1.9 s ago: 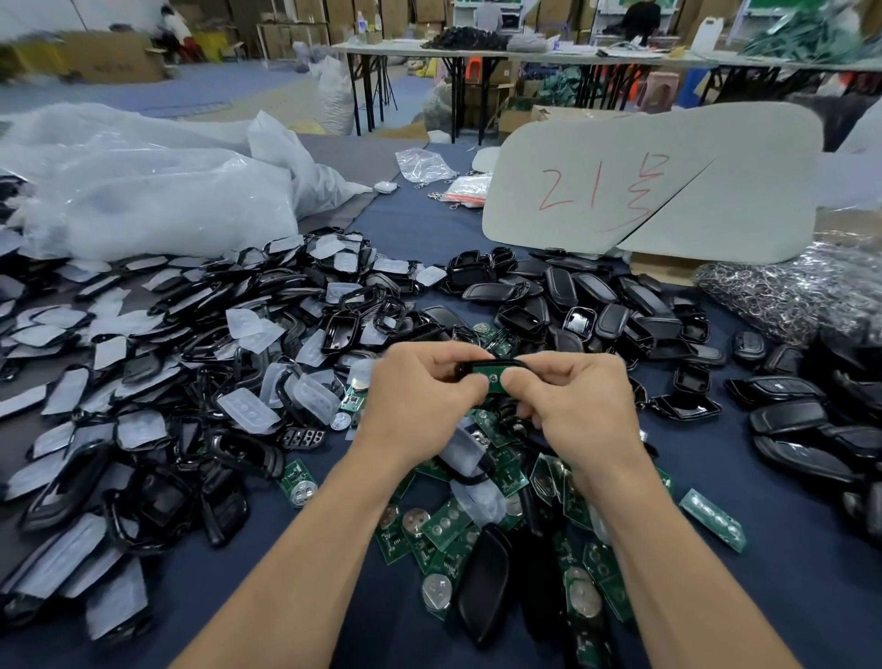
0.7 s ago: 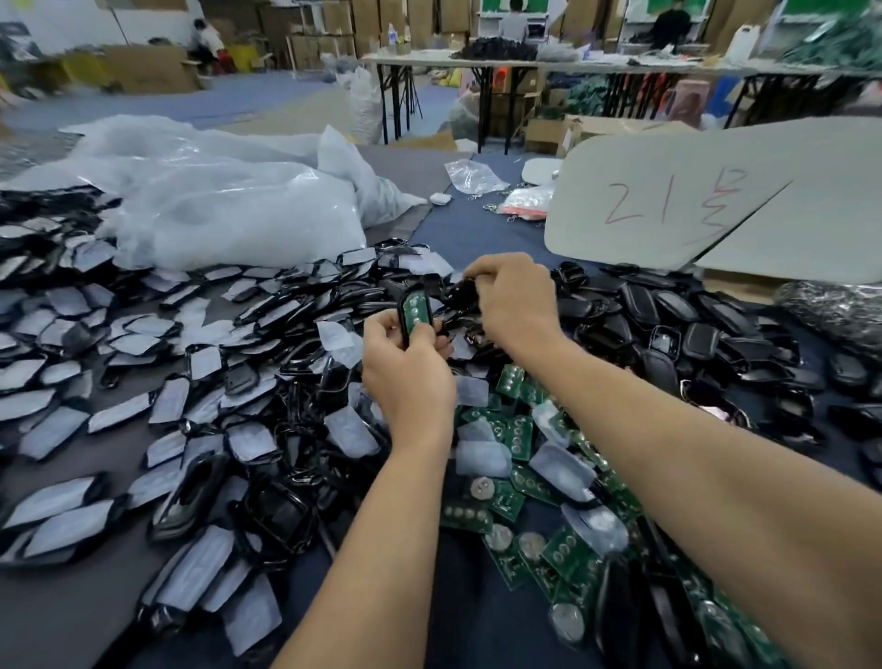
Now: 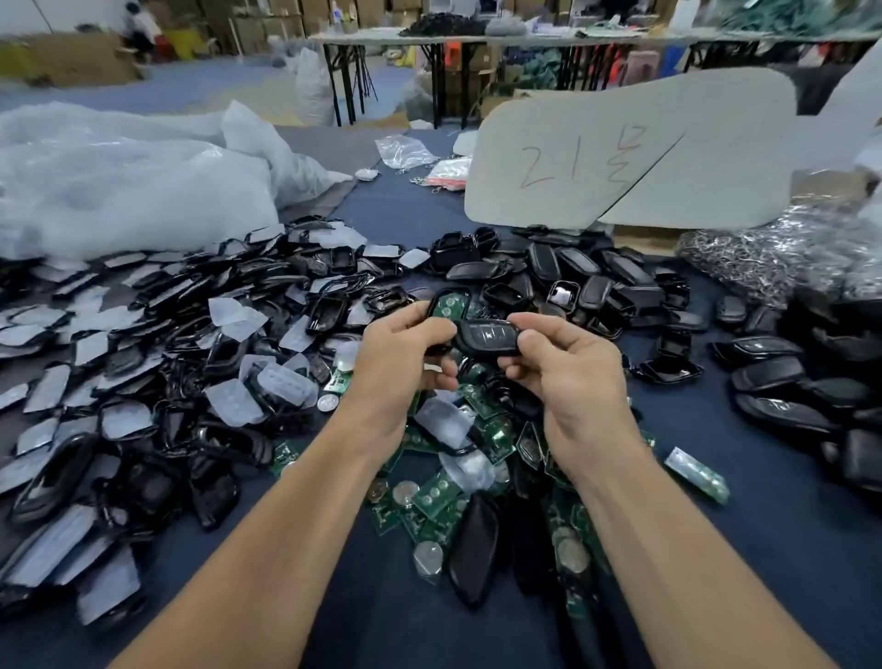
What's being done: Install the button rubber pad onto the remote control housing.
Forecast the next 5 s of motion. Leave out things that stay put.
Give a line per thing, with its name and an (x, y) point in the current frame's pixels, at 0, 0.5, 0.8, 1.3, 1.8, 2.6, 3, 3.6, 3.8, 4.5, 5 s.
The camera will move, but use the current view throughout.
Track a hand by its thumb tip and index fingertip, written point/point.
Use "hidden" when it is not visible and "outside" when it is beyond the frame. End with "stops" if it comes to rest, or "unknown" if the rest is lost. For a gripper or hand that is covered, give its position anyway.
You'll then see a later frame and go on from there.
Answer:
black remote housing shell: (448, 310) (412, 301) (467, 326) (477, 327) (421, 305) (470, 333) (475, 334) (492, 349) (483, 355) (489, 345) (482, 343)
green circuit board: (449, 308) (415, 300) (467, 326) (447, 313) (428, 301) hidden hidden hidden hidden hidden hidden
black cover with translucent rubber button pad: (488, 337) (460, 312) (505, 323) (485, 325) (506, 326) (489, 331) (481, 331) (498, 349) (487, 353) (489, 342) (483, 340)
left hand: (452, 328)/(459, 324) (434, 314)/(432, 296) (469, 338)/(478, 312) (479, 337)/(495, 327) (436, 312)/(440, 323) (483, 335)/(478, 302) (485, 340)/(480, 310) (492, 333)/(487, 311) (467, 341)/(474, 322) (477, 336)/(480, 315) (483, 345)/(486, 314)
right hand: (518, 341)/(506, 327) (510, 323)/(490, 344) (489, 328)/(469, 342) (487, 338)/(466, 325) (516, 325)/(477, 315) (487, 347)/(471, 318) (479, 354)/(468, 321) (489, 373)/(464, 312) (481, 365)/(466, 328) (490, 351)/(488, 329) (488, 354)/(491, 327)

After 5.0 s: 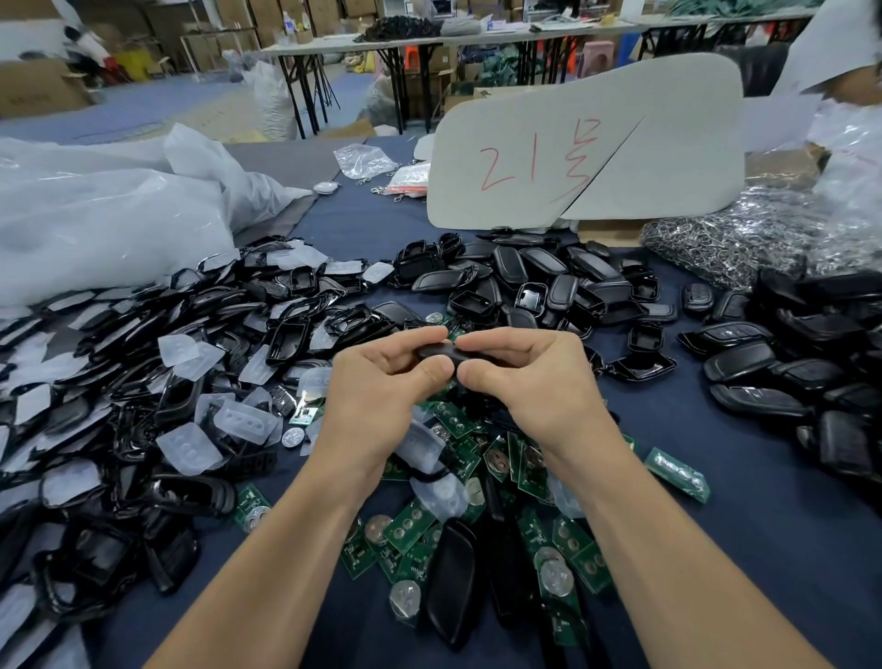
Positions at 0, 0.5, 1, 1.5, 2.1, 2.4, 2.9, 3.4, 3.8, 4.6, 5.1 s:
left hand: (450, 362)/(450, 329) (446, 359)/(431, 316) (450, 358)/(439, 315) (451, 368)/(445, 318) (450, 370)/(446, 322) (452, 369)/(446, 322) (451, 365)/(446, 320) (448, 362)/(442, 321) (453, 365)/(444, 321) (429, 338)/(445, 331) (429, 342)/(443, 332)
right hand: (456, 371)/(457, 343) (454, 368)/(453, 338) (447, 370)/(453, 338) (456, 381)/(458, 342) (452, 382)/(452, 346) (452, 382)/(455, 346) (456, 381)/(457, 346) (455, 375)/(451, 349) (451, 385)/(445, 354) (461, 369)/(438, 368) (471, 365)/(469, 353)

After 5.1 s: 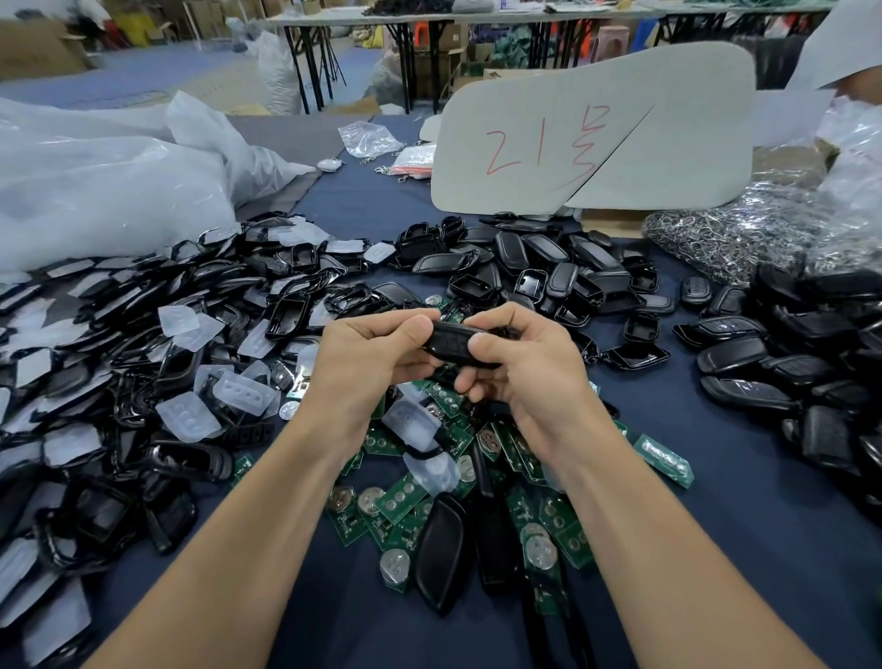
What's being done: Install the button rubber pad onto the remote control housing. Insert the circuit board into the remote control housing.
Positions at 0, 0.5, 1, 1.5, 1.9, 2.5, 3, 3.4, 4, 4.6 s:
black remote housing shell: (460, 345) (470, 346) (455, 344) (464, 345) (440, 331) (830, 222) (849, 286) stops
black cover with translucent rubber button pad: (460, 342) (470, 345) (455, 343) (464, 342) (440, 331) (830, 222) (849, 284) stops
black remote housing shell: (522, 307) (522, 307) (522, 307) (522, 307) (522, 307) (522, 307) (523, 326) (529, 329) (528, 322) (534, 323)
left hand: (428, 322)/(442, 313) (433, 313)/(453, 320) (438, 323)/(442, 308) (450, 339)/(454, 317) (428, 306)/(460, 309) (430, 304)/(444, 303) (422, 319)/(445, 323) (438, 332)/(461, 338) (460, 385)/(454, 351) (423, 354)/(372, 267)
right hand: (469, 347)/(467, 335) (478, 342)/(474, 333) (461, 340)/(449, 328) (455, 355)/(447, 338) (443, 335)/(427, 341) (623, 267)/(620, 248) (525, 346)/(522, 305) (524, 344)/(529, 311) (526, 341)/(520, 300) (535, 326)/(527, 294)

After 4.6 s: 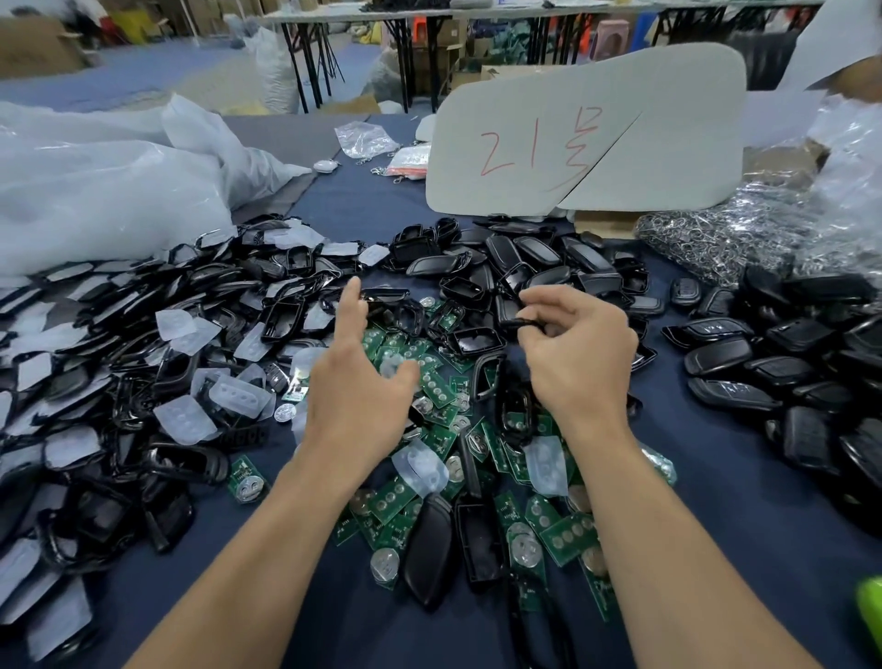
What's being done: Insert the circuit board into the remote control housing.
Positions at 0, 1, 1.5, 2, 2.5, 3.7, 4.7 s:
black remote housing shell: (521, 328) (398, 346) (417, 358) (418, 365) (406, 370) (433, 350) (428, 339)
green circuit board: hidden hidden (457, 340) (435, 351) (430, 380) (452, 341) (438, 350)
left hand: (416, 357)/(364, 272) (396, 350)/(402, 304) (415, 334)/(416, 324) (412, 333)/(419, 319) (417, 330)/(430, 325) (433, 348)/(448, 328) (433, 349)/(436, 324)
right hand: (525, 330)/(516, 299) (430, 387)/(410, 357) (462, 332)/(469, 326) (444, 349)/(456, 338) (428, 359)/(439, 342) (457, 328)/(464, 319) (444, 335)/(456, 340)

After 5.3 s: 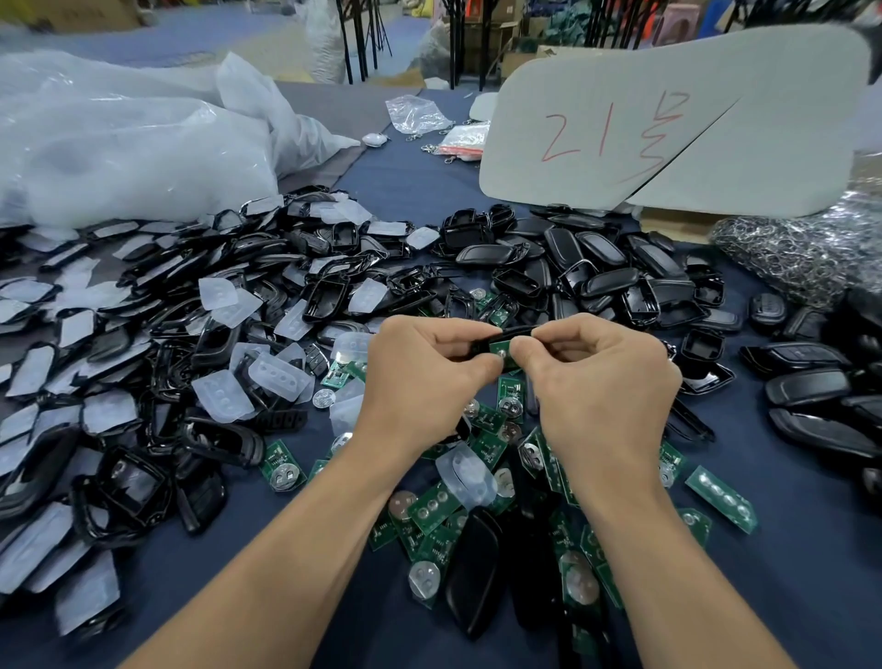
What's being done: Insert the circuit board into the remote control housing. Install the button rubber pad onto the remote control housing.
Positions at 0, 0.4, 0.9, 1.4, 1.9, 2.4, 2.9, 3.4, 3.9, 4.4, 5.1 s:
black remote housing shell: (503, 341) (494, 342) (388, 284) (310, 275) (322, 272) (347, 280) (433, 313) (428, 314) (432, 312) (464, 338) (468, 320)
green circuit board: (502, 352) (491, 349) (389, 280) (309, 270) (321, 267) (346, 273) (433, 316) (428, 317) (432, 315) (462, 342) (470, 319)
black cover with translucent rubber button pad: hidden hidden hidden hidden (355, 212) (455, 266) (500, 339) (495, 308) (509, 318) (514, 308) (499, 328)
left hand: (499, 361)/(499, 331) (481, 357)/(497, 336) (387, 298)/(383, 288) (318, 285)/(300, 269) (329, 284)/(317, 272) (356, 295)/(368, 281) (445, 331)/(463, 309) (485, 325)/(462, 346) (487, 333)/(487, 329) (500, 327)/(507, 315) (472, 315)/(485, 297)
right hand: (509, 337)/(526, 341) (502, 338)/(503, 332) (439, 280)/(426, 262) (373, 216)/(374, 212) (352, 209)/(354, 202) (471, 285)/(473, 263) (511, 361)/(515, 338) (516, 315)/(508, 327) (519, 327)/(515, 325) (505, 320)/(496, 312) (499, 332)/(487, 312)

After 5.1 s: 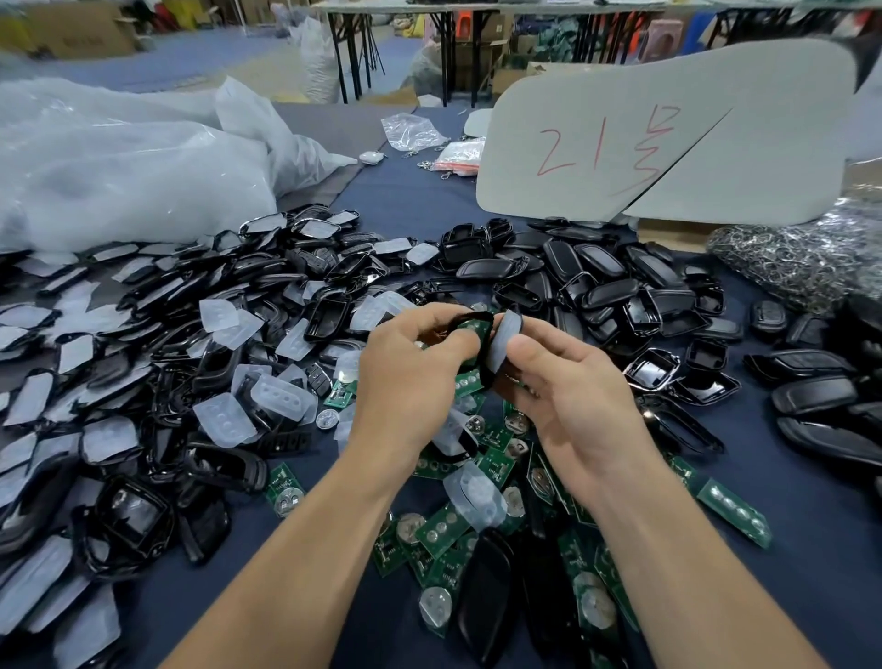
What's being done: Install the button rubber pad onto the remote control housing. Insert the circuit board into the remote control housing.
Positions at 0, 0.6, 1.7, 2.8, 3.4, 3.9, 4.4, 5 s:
black remote housing shell: (470, 335) (487, 347) (491, 369) (482, 363) (473, 352) hidden hidden hidden
black cover with translucent rubber button pad: (502, 342) (500, 347) (497, 369) (485, 360) (473, 352) hidden hidden hidden
black remote housing shell: hidden hidden (570, 327) (570, 327) (570, 327) (570, 327) (580, 335) (500, 331)
left hand: (474, 330)/(487, 312) (490, 358)/(491, 318) (470, 343)/(482, 330) (482, 352)/(498, 343) (462, 314)/(506, 336) (445, 305)/(477, 311) (462, 323)/(483, 328) (502, 337)/(499, 299)
right hand: (501, 346)/(489, 327) (490, 363)/(497, 331) (479, 386)/(466, 332) (489, 375)/(471, 356) (474, 364)/(464, 356) (641, 318)/(657, 288) (598, 331)/(581, 321) (523, 346)/(509, 366)

